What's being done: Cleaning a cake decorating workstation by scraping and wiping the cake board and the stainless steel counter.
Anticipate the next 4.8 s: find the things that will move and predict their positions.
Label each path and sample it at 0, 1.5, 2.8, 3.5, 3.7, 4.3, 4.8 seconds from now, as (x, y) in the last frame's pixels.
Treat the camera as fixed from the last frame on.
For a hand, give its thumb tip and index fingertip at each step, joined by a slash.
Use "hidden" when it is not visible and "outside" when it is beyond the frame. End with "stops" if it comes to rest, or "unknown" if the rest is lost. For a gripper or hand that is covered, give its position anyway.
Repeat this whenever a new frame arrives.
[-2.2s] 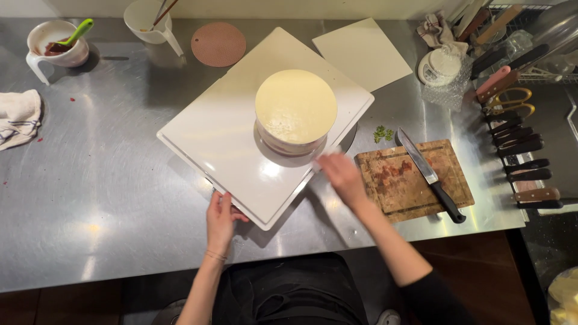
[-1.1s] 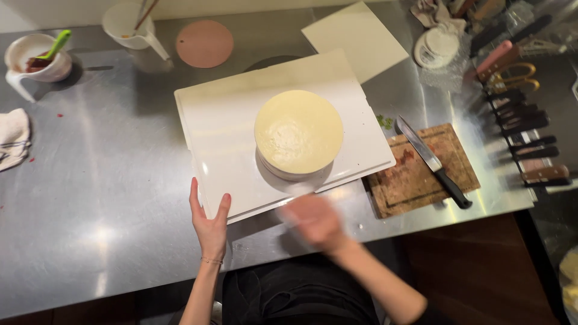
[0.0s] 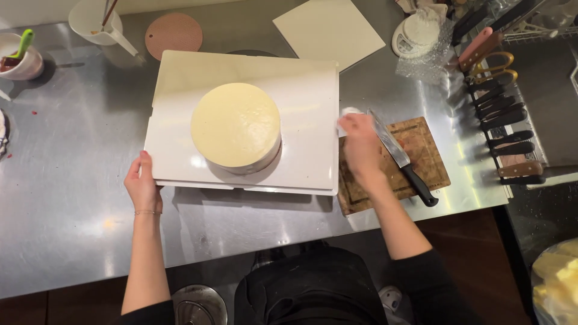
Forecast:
large white plastic board: (246, 122) (246, 128) (269, 131) (265, 138) (263, 138) (259, 142) (258, 144)
round frosted cake: (236, 126) (236, 126) (264, 136) (253, 136) (247, 136) (236, 136) (233, 136)
white paper towel: (348, 119) (277, 162) (260, 198) (319, 157) (323, 145) (278, 172) (305, 124)
left hand: (143, 151)/(151, 154) (245, 192)/(242, 189) (265, 202)/(261, 195) (248, 200)/(248, 194) (238, 199)/(238, 192) (221, 192)/(220, 190) (219, 192)/(216, 198)
right hand: (347, 129)/(341, 123) (278, 168)/(277, 167) (269, 201)/(261, 193) (324, 164)/(329, 161) (332, 151)/(326, 148) (273, 167)/(281, 181) (303, 121)/(307, 130)

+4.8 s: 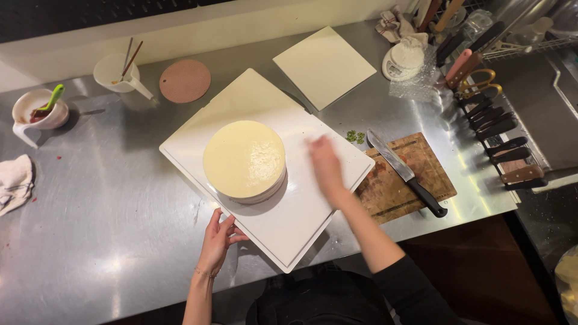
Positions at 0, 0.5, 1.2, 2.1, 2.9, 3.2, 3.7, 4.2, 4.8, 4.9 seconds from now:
large white plastic board: (267, 166) (265, 166) (265, 168) (266, 168) (262, 171) (259, 167) (258, 167) (249, 167) (257, 165) (259, 165)
round frosted cake: (244, 161) (243, 161) (238, 162) (244, 161) (229, 159) (224, 156) (224, 155) (217, 146) (227, 152) (231, 155)
white paper towel: (310, 144) (369, 143) (365, 136) (337, 107) (306, 107) (323, 111) (340, 98) (281, 120) (281, 185) (302, 169)
left hand: (234, 215)/(231, 221) (231, 214)/(235, 213) (225, 213)/(229, 210) (228, 213)/(233, 212) (200, 216)/(204, 209) (216, 233)/(201, 221) (189, 243)/(192, 228) (168, 218)/(170, 212) (212, 233)/(202, 228) (221, 240)/(211, 234)
right hand: (308, 141)/(312, 150) (376, 144)/(368, 154) (367, 133)/(366, 141) (342, 108)/(342, 112) (310, 117)/(311, 110) (331, 108)/(333, 103) (346, 103)/(342, 100) (281, 122)/(279, 114) (291, 192)/(279, 193) (310, 177)/(302, 168)

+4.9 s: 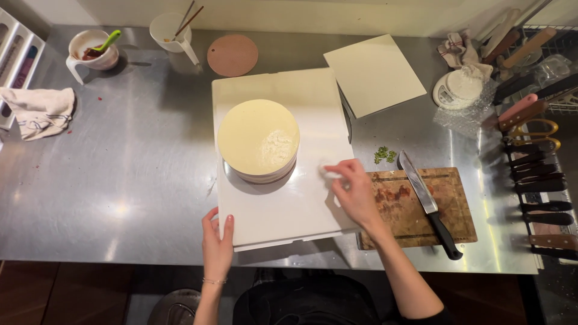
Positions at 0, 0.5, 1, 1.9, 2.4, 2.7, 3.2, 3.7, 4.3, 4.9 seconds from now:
large white plastic board: (284, 155) (295, 156) (292, 157) (292, 159) (288, 160) (284, 161) (289, 163) (289, 166) (291, 168) (286, 173)
round frosted cake: (258, 139) (274, 146) (275, 149) (274, 149) (261, 141) (263, 143) (265, 146) stops
white paper towel: (325, 171) (272, 221) (364, 161) (298, 208) (319, 164) (367, 137) (313, 144) (349, 133) (352, 112) (336, 99)
left hand: (229, 218)/(220, 210) (266, 228)/(266, 222) (273, 232)/(268, 225) (265, 232)/(261, 223) (230, 215)/(235, 202) (237, 219)/(238, 207) (242, 222)/(244, 211) (246, 226)/(246, 216) (246, 226)/(243, 216) (238, 224)/(237, 215)
right hand: (331, 181)/(325, 170) (279, 226)/(273, 218) (370, 165)/(365, 166) (304, 220)/(294, 209) (318, 167)/(321, 157) (371, 134)/(369, 139) (310, 147)/(310, 143) (348, 141)/(351, 141) (347, 115)/(353, 117) (330, 97)/(338, 105)

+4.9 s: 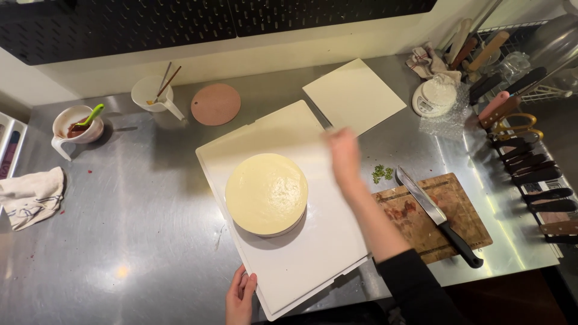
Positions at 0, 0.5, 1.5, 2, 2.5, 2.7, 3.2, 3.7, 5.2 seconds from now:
large white plastic board: (289, 206) (291, 208) (290, 188) (293, 200) stops
round frosted cake: (266, 194) (263, 194) (265, 180) stops
white paper towel: (329, 135) (347, 112) (376, 170) (376, 170) (376, 170) hidden hidden hidden (398, 158)
small white scrap: hidden hidden hidden (266, 253) outside outside hidden hidden hidden
left hand: (253, 275)/(250, 264) (245, 272)/(242, 261) (237, 216)/(234, 206) (261, 258)/(259, 260) outside outside outside outside (419, 189)/(413, 183)
right hand: (322, 134)/(331, 139) (352, 123)/(344, 106) (366, 194)/(365, 185) (373, 241)/(385, 229) outside outside outside unknown

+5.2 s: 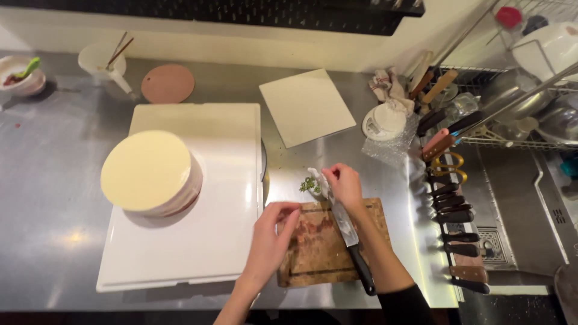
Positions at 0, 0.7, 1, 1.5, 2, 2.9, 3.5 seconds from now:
large white plastic board: (185, 194) (185, 194) (185, 194) (185, 194) (185, 194) (185, 194) (200, 187)
white paper towel: (319, 181) (340, 199) (332, 196) (320, 198) (345, 184) (328, 207) (244, 233)
left hand: (296, 214)/(297, 207) (315, 174)/(319, 170) (327, 177)/(321, 169) (316, 172)/(311, 167) (332, 191)/(319, 177) (334, 206)/(326, 198) (102, 274)/(117, 266)
right hand: (323, 174)/(323, 180) (379, 184)/(358, 178) (332, 194)/(333, 197) (355, 196)/(350, 182) (361, 185)/(368, 173) (332, 190)/(330, 190) (245, 234)/(236, 218)

